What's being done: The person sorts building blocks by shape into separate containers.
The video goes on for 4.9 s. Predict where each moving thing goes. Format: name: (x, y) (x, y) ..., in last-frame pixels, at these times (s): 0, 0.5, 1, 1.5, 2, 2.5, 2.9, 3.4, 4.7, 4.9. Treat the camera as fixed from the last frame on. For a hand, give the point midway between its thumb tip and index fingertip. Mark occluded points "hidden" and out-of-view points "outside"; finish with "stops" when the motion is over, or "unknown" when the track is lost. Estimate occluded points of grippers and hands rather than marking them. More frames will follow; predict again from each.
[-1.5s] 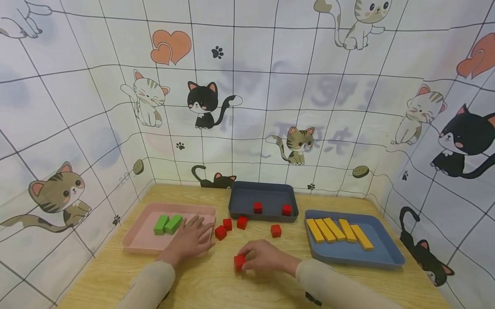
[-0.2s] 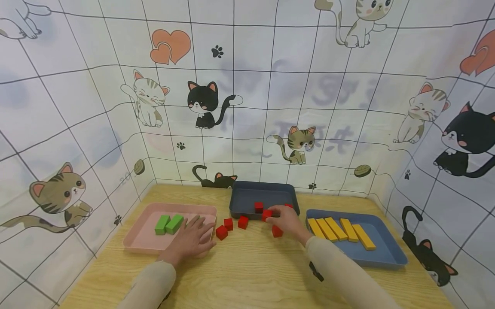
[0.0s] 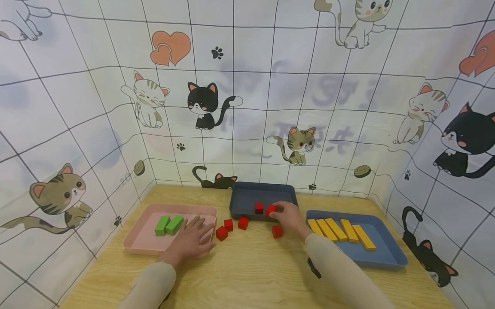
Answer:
red cube block: (271, 210) (276, 203) (281, 202) (278, 209) stops
left hand: (218, 234) (218, 234) (218, 234) (218, 234) (218, 234) (218, 234) (220, 227) (229, 223) (225, 233) (225, 234)
right hand: (274, 211) (280, 203) (285, 203) (285, 204) (290, 202) (303, 205) (309, 211) (311, 215) (310, 217) unknown

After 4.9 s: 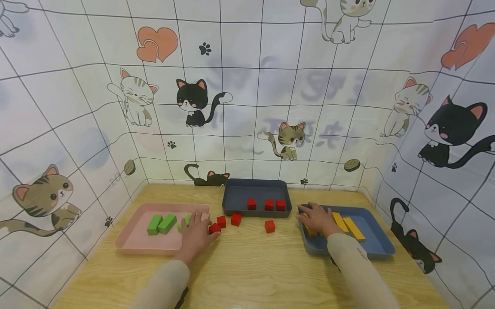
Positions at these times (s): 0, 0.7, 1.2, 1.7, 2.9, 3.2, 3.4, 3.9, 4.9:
red cube block: (214, 228) (216, 222) (220, 212) (228, 203) (238, 196) (240, 197) hidden hidden hidden
left hand: (218, 231) (220, 223) (224, 213) (233, 203) (242, 196) (243, 197) (244, 196) (246, 195) (264, 205)

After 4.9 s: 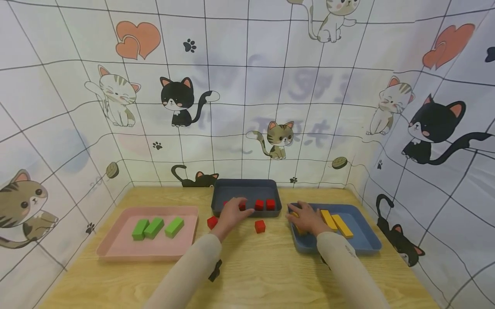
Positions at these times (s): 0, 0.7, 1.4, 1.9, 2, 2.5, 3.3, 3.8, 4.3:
left hand: (253, 206) (259, 216) (262, 222) (263, 224) (263, 225) (262, 226) (261, 227) (261, 224) (262, 219)

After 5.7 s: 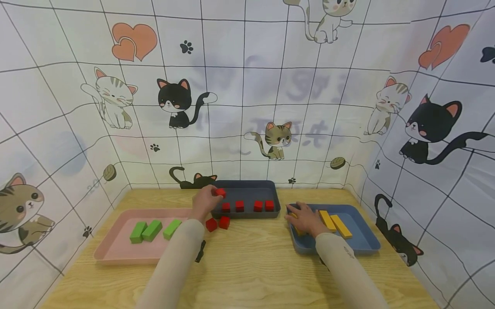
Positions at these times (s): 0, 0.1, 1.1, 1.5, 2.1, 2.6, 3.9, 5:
red cube block: (220, 193) (218, 194) (217, 201) (217, 208) stops
left hand: (222, 194) (220, 195) (219, 202) (219, 198) (221, 197) (225, 201) (222, 218) (216, 229)

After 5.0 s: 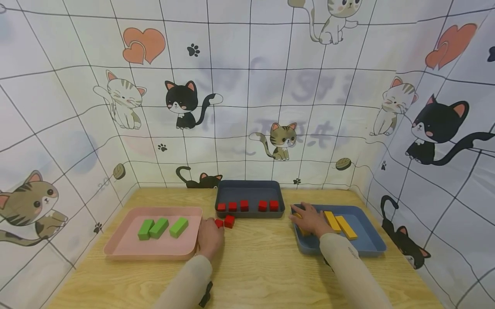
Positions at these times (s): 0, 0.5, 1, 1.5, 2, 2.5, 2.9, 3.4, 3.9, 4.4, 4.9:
red cube block: (219, 223) (220, 220) (219, 219) (220, 209) (222, 201) (223, 195) (223, 191) (234, 195) stops
left hand: (221, 227) (222, 223) (222, 218) (224, 208) (227, 198) (227, 190) (227, 188) (227, 187) (226, 189) (229, 194) (227, 201)

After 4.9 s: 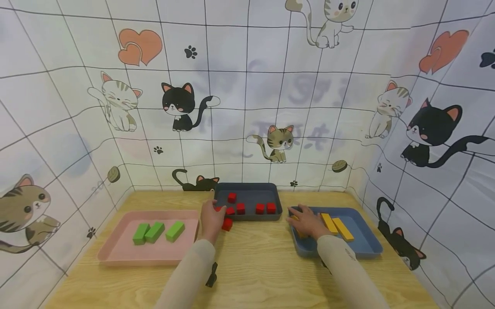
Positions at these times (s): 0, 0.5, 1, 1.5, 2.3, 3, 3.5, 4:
red cube block: (227, 224) (227, 224) (227, 223) (227, 222) (227, 222) (227, 219) (227, 213) hidden
left hand: (224, 204) (226, 214) (229, 220) (230, 224) (228, 225) (229, 221) (232, 213) unknown

